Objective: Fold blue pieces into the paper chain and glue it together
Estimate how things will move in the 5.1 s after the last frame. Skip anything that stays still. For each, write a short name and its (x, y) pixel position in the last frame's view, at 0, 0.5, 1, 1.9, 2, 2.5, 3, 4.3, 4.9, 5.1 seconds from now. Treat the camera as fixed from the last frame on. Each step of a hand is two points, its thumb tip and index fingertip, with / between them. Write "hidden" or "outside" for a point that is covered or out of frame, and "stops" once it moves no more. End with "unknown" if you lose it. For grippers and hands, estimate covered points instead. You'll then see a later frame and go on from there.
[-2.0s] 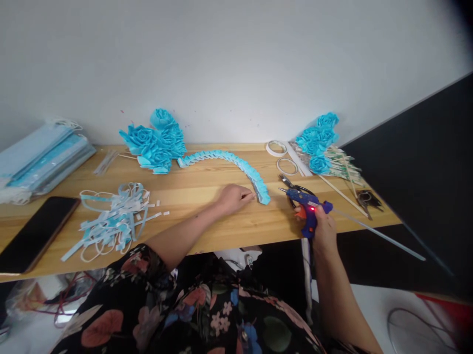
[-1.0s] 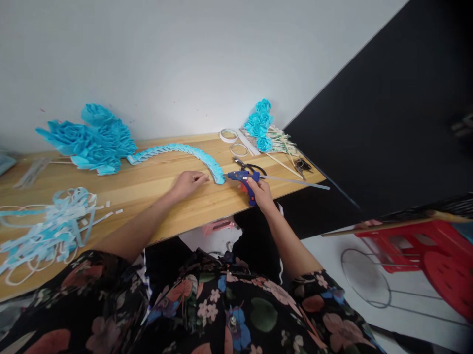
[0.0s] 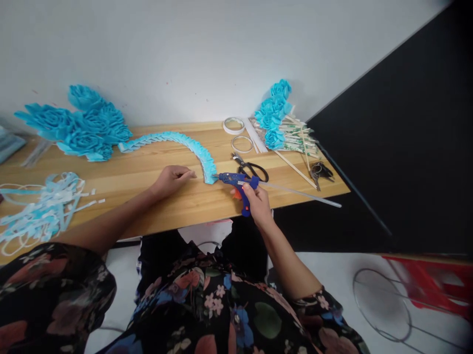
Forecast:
left hand: (193, 173)/(194, 180) (193, 171)/(193, 179) (191, 168)/(193, 178) (196, 179)/(205, 179) (196, 181)/(207, 180) (202, 181)/(211, 183) (206, 182)/(210, 185) (200, 176)/(209, 178) (202, 177)/(207, 182) (202, 177)/(206, 182)

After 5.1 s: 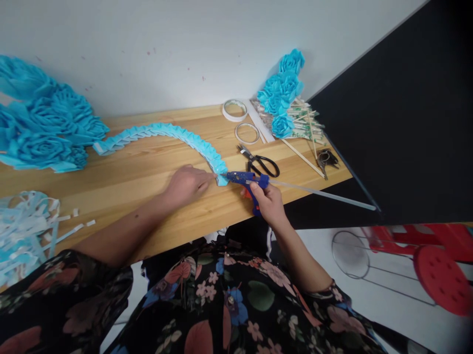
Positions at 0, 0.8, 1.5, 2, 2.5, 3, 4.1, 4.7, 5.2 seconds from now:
blue hot glue gun: (251, 181) (251, 181) (250, 181) (252, 181) (258, 182) (272, 179) (295, 183) (295, 155) (294, 158)
left hand: (209, 179)/(212, 182) (209, 179)/(215, 180) (207, 180)/(213, 181) (207, 180)/(212, 182) (208, 180)/(212, 182) (206, 174)/(212, 172) (299, 222)/(290, 207) (283, 251)/(289, 244) (243, 252)/(253, 245)
right hand: (250, 183)/(244, 195) (249, 184)/(246, 197) (247, 186)/(247, 197) (249, 185)/(249, 198) (252, 189)/(250, 179) (285, 175)/(263, 184) (293, 206)/(279, 205) (302, 164)/(298, 157) (294, 177)/(295, 163)

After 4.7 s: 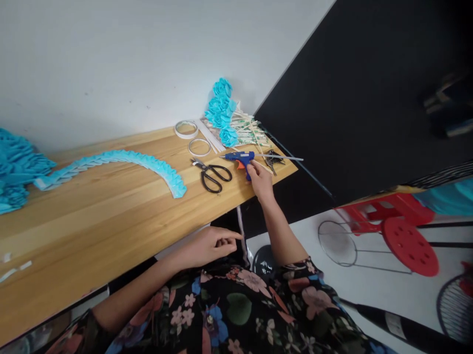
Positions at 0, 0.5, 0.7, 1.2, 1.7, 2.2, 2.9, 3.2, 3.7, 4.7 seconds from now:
thin wooden stick: hidden hidden hidden hidden hidden hidden (256, 124) (216, 179) (210, 183) (205, 182)
left hand: (236, 248)/(245, 241) (195, 258)/(209, 249) (174, 234)/(184, 229) (165, 190)/(170, 191) (165, 191)/(169, 197) (165, 192)/(168, 197) (165, 191)/(171, 192) (167, 192)/(174, 193) (168, 193)/(175, 195) (168, 193)/(173, 200)
right hand: (248, 165)/(248, 161) (244, 178)/(244, 166) (232, 181)/(228, 174) (195, 183)/(193, 185) (199, 191)/(201, 195) (261, 150)/(259, 150) (258, 139)/(254, 134) (228, 179)/(220, 178) (222, 179)/(213, 181) (220, 179)/(209, 181)

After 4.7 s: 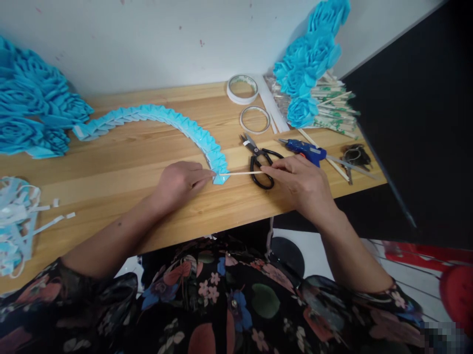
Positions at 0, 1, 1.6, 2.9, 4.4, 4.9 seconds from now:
thin wooden stick: (255, 172) (255, 173) (254, 172) (237, 186) (217, 177) (205, 180)
left hand: (207, 176)/(210, 182) (207, 176)/(211, 181) (207, 176)/(210, 182) (219, 188)/(224, 180) (183, 160)/(182, 163) (173, 172)/(172, 169)
right hand: (277, 173)/(261, 171) (276, 173)/(259, 172) (275, 173)/(258, 172) (252, 186)/(238, 173) (253, 205)/(253, 213) (253, 201)/(248, 205)

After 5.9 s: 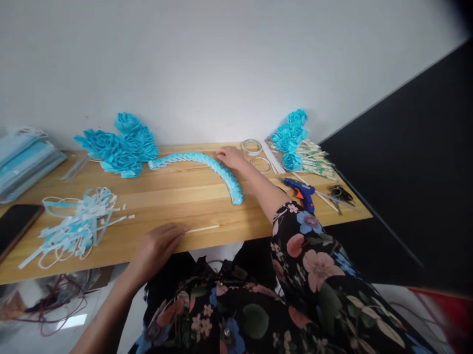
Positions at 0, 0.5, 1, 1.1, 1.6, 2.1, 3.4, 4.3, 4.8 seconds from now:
blue folded paper chain: (207, 160) (207, 160) (219, 163) stops
thin wooden stick: (189, 231) (192, 234) (191, 232) (190, 229) (207, 218) (209, 215) (208, 213) stops
left hand: (183, 234)/(190, 233) (185, 238)/(193, 234) (185, 234)/(193, 231) (184, 233)/(192, 229) (209, 220)/(213, 219) (211, 218)/(215, 217) (207, 217)/(213, 214) unknown
right hand: (219, 156)/(217, 156) (201, 153)/(200, 154) (224, 154)/(222, 158) (227, 153)/(223, 155) (256, 186)/(250, 178) (264, 198)/(258, 193) (262, 199)/(255, 195) (263, 205)/(256, 199) (261, 218)/(253, 211)

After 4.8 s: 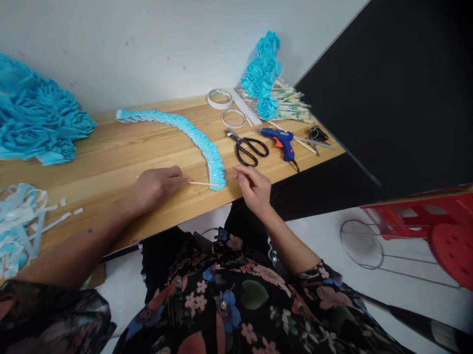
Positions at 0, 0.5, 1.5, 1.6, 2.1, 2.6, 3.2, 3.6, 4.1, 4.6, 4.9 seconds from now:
right hand: (241, 175)/(231, 170) (239, 178)/(229, 172) (230, 192)/(218, 192) (229, 192)/(216, 191) (228, 193)/(213, 188) (228, 191)/(213, 182) (227, 189)/(214, 181) (227, 189)/(214, 181) (230, 185)/(219, 172) (231, 182)/(221, 174) (226, 185)/(218, 180)

